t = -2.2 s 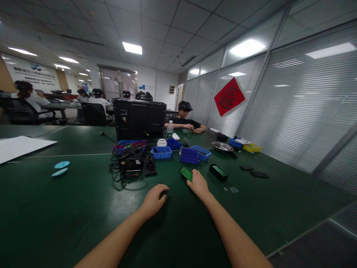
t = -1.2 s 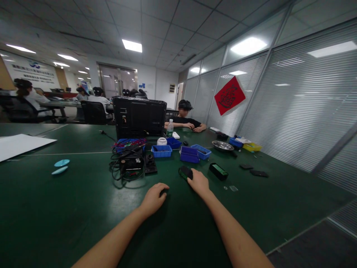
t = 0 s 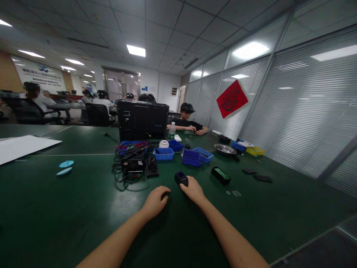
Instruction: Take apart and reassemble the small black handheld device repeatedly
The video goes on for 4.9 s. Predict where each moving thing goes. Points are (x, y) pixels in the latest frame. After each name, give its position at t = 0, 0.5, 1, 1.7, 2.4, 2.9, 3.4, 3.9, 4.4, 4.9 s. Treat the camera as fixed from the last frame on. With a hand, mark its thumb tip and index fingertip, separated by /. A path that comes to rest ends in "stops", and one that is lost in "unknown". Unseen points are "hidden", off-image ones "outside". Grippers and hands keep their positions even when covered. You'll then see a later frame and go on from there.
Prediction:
black handheld device casing: (182, 180) (176, 184) (173, 185) (177, 184) (177, 184) (174, 185) (177, 184) (180, 180) (179, 181) (174, 184)
left hand: (166, 198)/(171, 193) (166, 198)/(172, 193) (165, 197)/(171, 192) (164, 194)/(170, 192) (160, 197)/(165, 195) stops
right hand: (182, 184)/(185, 180) (179, 190)/(178, 179) (175, 189)/(174, 179) (178, 189)/(181, 184) (180, 190)/(180, 180) (176, 188)/(180, 178) (179, 189)/(182, 183) (178, 190)/(178, 178) (183, 189)/(181, 175) (176, 185)/(177, 177)

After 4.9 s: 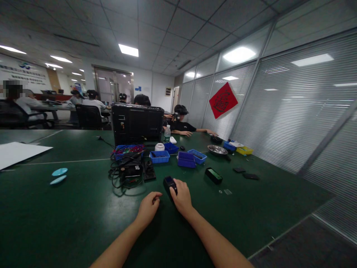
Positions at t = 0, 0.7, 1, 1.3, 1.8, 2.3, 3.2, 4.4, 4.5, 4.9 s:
black handheld device casing: (171, 187) (147, 194) (145, 194) (136, 194) (89, 201) (72, 202) (71, 202) (130, 206) (133, 205) (153, 199)
left hand: (157, 199)/(162, 196) (150, 191)/(144, 185) (147, 199)/(142, 183) (139, 201)/(131, 185) (93, 204)/(78, 192) (79, 201)/(60, 192) (77, 205)/(64, 197) (133, 212)/(125, 196) (137, 211)/(128, 195) (157, 203)/(148, 192)
right hand: (172, 188)/(173, 180) (159, 190)/(153, 190) (161, 186)/(155, 187) (170, 182)/(166, 184) (169, 182)/(166, 184) (167, 183)/(165, 185) (165, 185)/(163, 187) (164, 186)/(162, 189) stops

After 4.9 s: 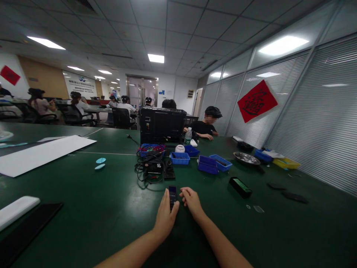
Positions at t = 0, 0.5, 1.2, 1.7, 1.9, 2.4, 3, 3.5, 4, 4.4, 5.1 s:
black handheld device casing: (172, 198) (180, 195) (202, 187) (203, 186) (208, 182) (190, 188) (188, 195) (188, 195) (189, 195) stops
right hand: (183, 190)/(180, 190) (179, 199)/(183, 187) (201, 189)/(206, 183) (202, 190)/(209, 181) (207, 185)/(215, 176) unknown

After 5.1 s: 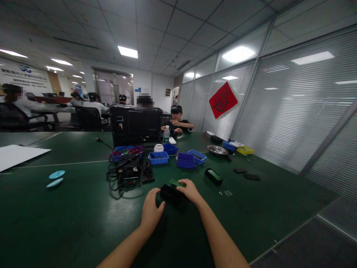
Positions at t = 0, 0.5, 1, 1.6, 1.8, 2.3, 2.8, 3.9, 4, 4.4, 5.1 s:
black handheld device casing: (170, 195) (169, 200) (168, 201) (168, 201) (168, 201) (169, 199) (177, 185) (176, 184) (175, 184) (172, 186) (171, 184)
green circuit board assembly with screen: (178, 184) (175, 190) (171, 187) (169, 192) (169, 193) (169, 197) (177, 182) (176, 182) (175, 183) (168, 188) hidden
right hand: (178, 188)/(178, 182) (178, 195)/(176, 187) (176, 192)/(173, 185) (173, 198)/(170, 189) (173, 200)/(170, 190) (173, 204)/(169, 191) (176, 191)/(179, 184) (176, 187)/(180, 183) (175, 189)/(179, 184) (173, 194)/(177, 181) (174, 191)/(175, 182)

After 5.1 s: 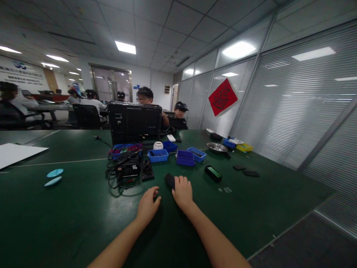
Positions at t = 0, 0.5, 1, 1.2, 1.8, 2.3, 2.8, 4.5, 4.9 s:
black handheld device casing: (171, 182) (164, 186) (162, 187) (152, 191) (148, 196) (125, 202) (81, 206) (57, 207) (89, 205)
left hand: (158, 198)/(159, 189) (156, 196)/(158, 188) (157, 192)/(155, 184) (156, 192)/(152, 183) (150, 201)/(147, 188) (127, 205)/(124, 192) (87, 204)/(76, 193) (67, 207)/(55, 203) (92, 210)/(83, 200)
right hand: (174, 188)/(175, 180) (163, 192)/(164, 187) (165, 189)/(163, 184) (159, 195)/(155, 191) (166, 191)/(163, 189) (167, 191)/(164, 189) (167, 191)/(163, 190) (165, 194)/(161, 195) (165, 195)/(160, 195)

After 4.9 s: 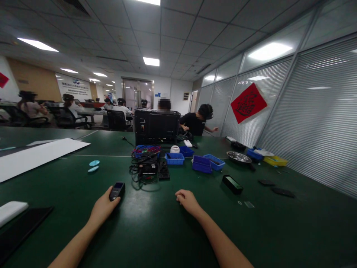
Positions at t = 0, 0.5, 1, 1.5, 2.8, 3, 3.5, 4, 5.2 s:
black handheld device casing: (117, 192) (150, 195) (173, 192) (189, 188) (194, 186) (195, 187) (194, 187) (198, 185) (213, 177)
left hand: (119, 196)/(113, 187) (151, 201)/(147, 187) (177, 194)/(169, 187) (172, 192)/(175, 192) (175, 203)/(178, 202) stops
right hand: (179, 197)/(175, 196) (179, 197)/(175, 197) (181, 189)/(180, 186) (189, 192)/(192, 187) (193, 191)/(198, 179) (193, 194)/(200, 180) (194, 193)/(198, 180) (197, 191)/(201, 179) (210, 181)/(219, 173)

